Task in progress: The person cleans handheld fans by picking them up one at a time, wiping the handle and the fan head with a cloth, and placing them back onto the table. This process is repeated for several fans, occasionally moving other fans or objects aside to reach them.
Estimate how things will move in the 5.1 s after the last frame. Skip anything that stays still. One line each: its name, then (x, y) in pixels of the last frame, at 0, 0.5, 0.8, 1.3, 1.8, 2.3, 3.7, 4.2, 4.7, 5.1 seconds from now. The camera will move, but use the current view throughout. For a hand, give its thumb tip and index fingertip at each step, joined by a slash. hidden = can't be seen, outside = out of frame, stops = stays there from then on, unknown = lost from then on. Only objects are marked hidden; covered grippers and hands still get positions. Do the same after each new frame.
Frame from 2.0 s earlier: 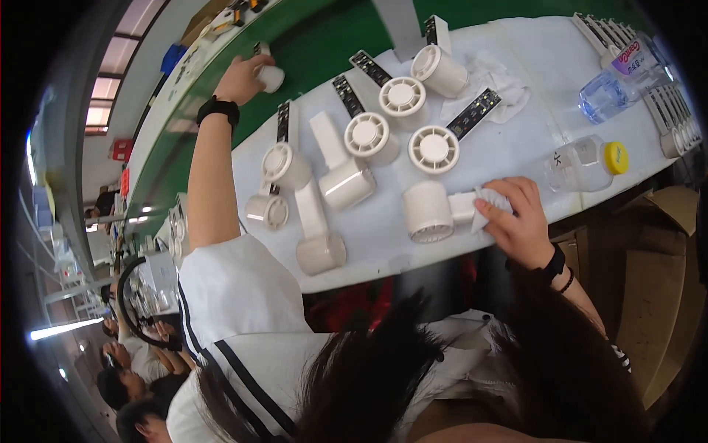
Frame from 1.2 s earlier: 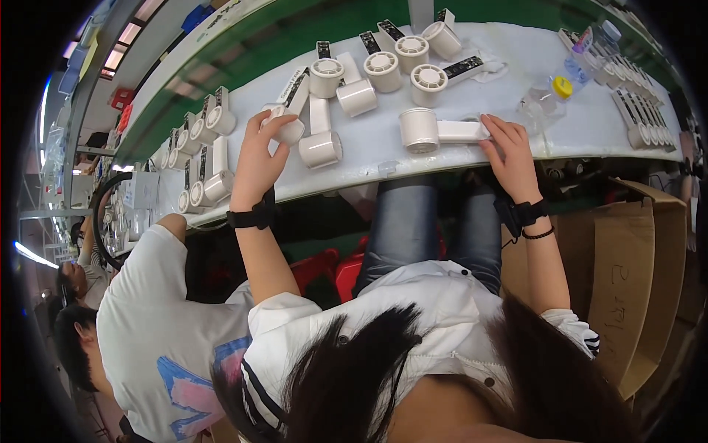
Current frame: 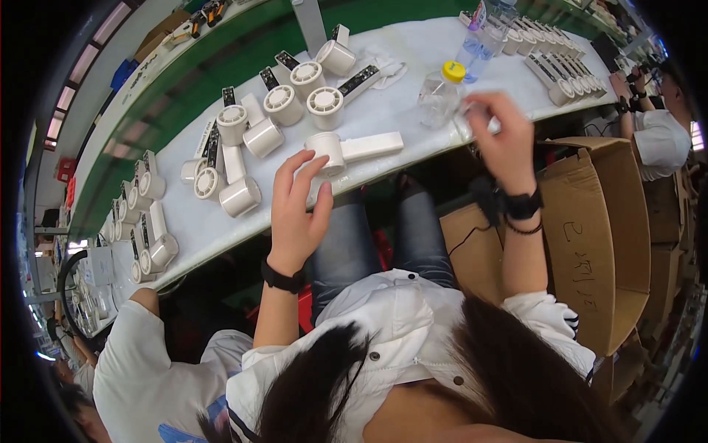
white handheld fan: (344, 151) (344, 151) (344, 151) (344, 151) (344, 151) (342, 166) (342, 177) (303, 204) (321, 241) (325, 239)
small white wiping cloth: (471, 114) hidden hidden hidden hidden (454, 60) (346, 148) (385, 115) (337, 196) (412, 144)
clear bottle with yellow cap: (440, 95) (456, 86) (483, 101) (402, 183) (411, 174) (435, 92) stops
left hand: (328, 187)/(329, 161) (341, 195)/(336, 168) (372, 204)/(356, 165) (414, 211)/(380, 164) (406, 216)/(362, 148) (343, 190)/(318, 150) (351, 201)/(321, 168) (279, 219)/(304, 203) (332, 262)/(295, 223) (338, 267)/(298, 234)
right hand: (464, 116)/(460, 106) (446, 85)/(466, 50) (498, 116)/(482, 105) (429, 177)/(402, 173) (463, 153)/(446, 142) (474, 71)/(478, 49) (385, 159)/(355, 147) (401, 117)/(397, 93) (347, 192)/(334, 190) (418, 134)/(421, 120)

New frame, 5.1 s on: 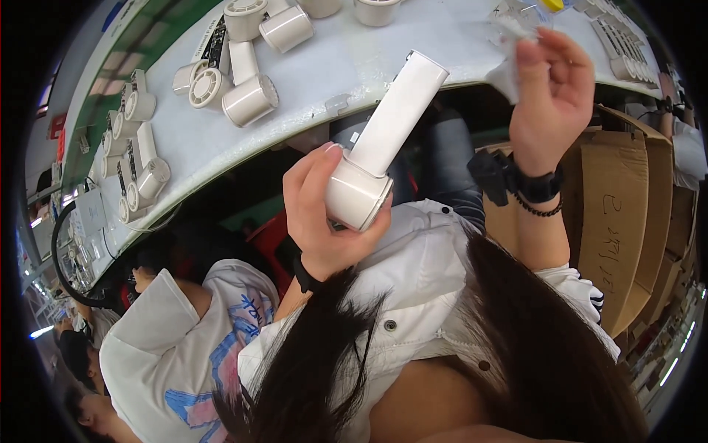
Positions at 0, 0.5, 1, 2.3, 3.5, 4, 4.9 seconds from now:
white handheld fan: (374, 158) (246, 154) (165, 141) stops
white handheld fan: (191, 70) (191, 70) (191, 70) (338, 146) (384, 202) (382, 181) (364, 149)
small white wiping cloth: (509, 61) (458, 65) (471, 107) (470, 44) (437, 121) (432, 102) hidden
left hand: (380, 195)/(338, 149) (279, 172)/(219, 163) (179, 125)/(143, 147) (362, 202)/(321, 125) (414, 258)/(375, 177) (412, 231)/(380, 167) (392, 194)/(354, 137)
right hand: (520, 53)/(525, 39) (468, 57)/(465, 47) (480, 89)/(477, 79) (476, 67)/(481, 39) (460, 131)/(470, 129) (445, 133)/(453, 128) unknown

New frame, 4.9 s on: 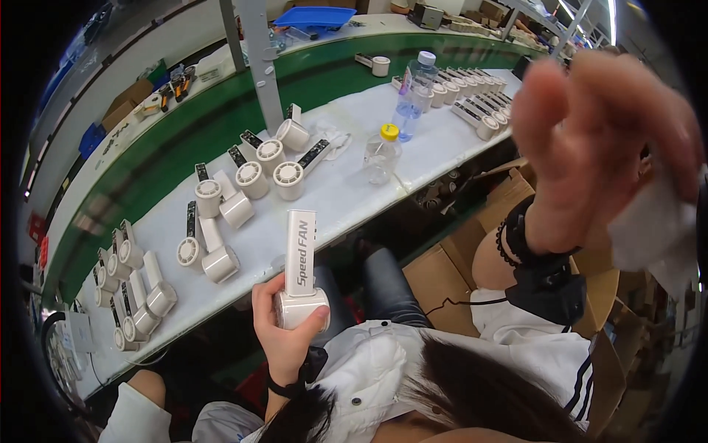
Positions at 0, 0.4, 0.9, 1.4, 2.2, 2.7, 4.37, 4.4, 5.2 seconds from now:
white handheld fan: (301, 286) (297, 293) (301, 272) (320, 287) (326, 297) (327, 298) (342, 301) (341, 302) (345, 306)
small white wiping cloth: (655, 233) (671, 256) (465, 165) (337, 228) (346, 241) (371, 220) (346, 250) (341, 260) (355, 269)
left hand: (325, 309)/(292, 279) (322, 317)/(288, 287) (326, 299)/(293, 265) (346, 314)/(299, 277) (347, 324)/(307, 284) (349, 326)/(313, 285) (363, 325)/(326, 288) (364, 325)/(326, 288) (370, 327)/(325, 290)
right hand: (652, 174)/(650, 138) (641, 209)/(641, 158) (459, 176)/(444, 134) (345, 225)/(344, 215) (353, 230)/(351, 219) (367, 214)/(366, 200) (353, 260)/(347, 245) (352, 264)/(347, 249) (365, 247)/(367, 240)

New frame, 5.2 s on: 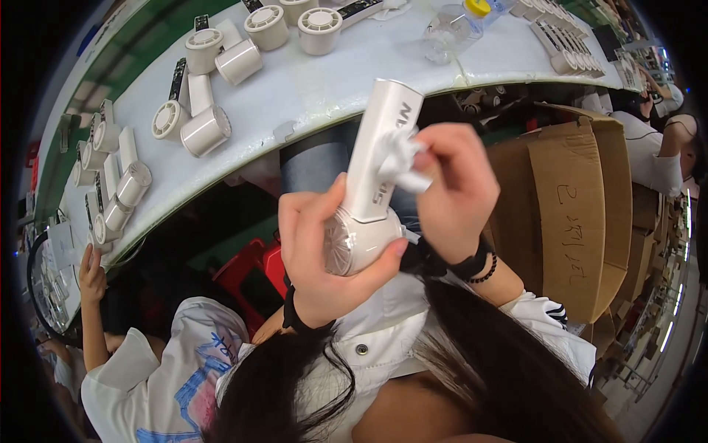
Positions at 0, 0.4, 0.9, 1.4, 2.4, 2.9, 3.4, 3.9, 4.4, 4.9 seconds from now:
white handheld fan: (368, 205) (393, 200) (429, 190) (409, 192) (351, 181) (349, 192) (343, 181) (344, 178) (135, 134) (124, 112)
small white wiping cloth: (400, 158) (475, 110) (522, 92) (457, 108) (362, 179) (415, 86) (427, 109) (364, 113) (428, 91) (434, 100)
left hand: (398, 242)/(350, 180) (400, 228)/(375, 169) (426, 259)/(409, 163) (404, 232)/(391, 170) (357, 220)/(334, 172) (346, 247)/(331, 164) (345, 236)/(327, 167) (365, 236)/(322, 172) (166, 139)/(126, 139) (135, 105)/(105, 111)
right hand: (424, 131)/(430, 123) (461, 118)/(457, 102) (514, 96)/(500, 95) (445, 139)/(449, 132) (380, 162)/(389, 142) (402, 125)/(410, 109) (438, 111)/(435, 99) (379, 156)/(376, 140) (442, 87)/(442, 81) (446, 97)/(445, 96)

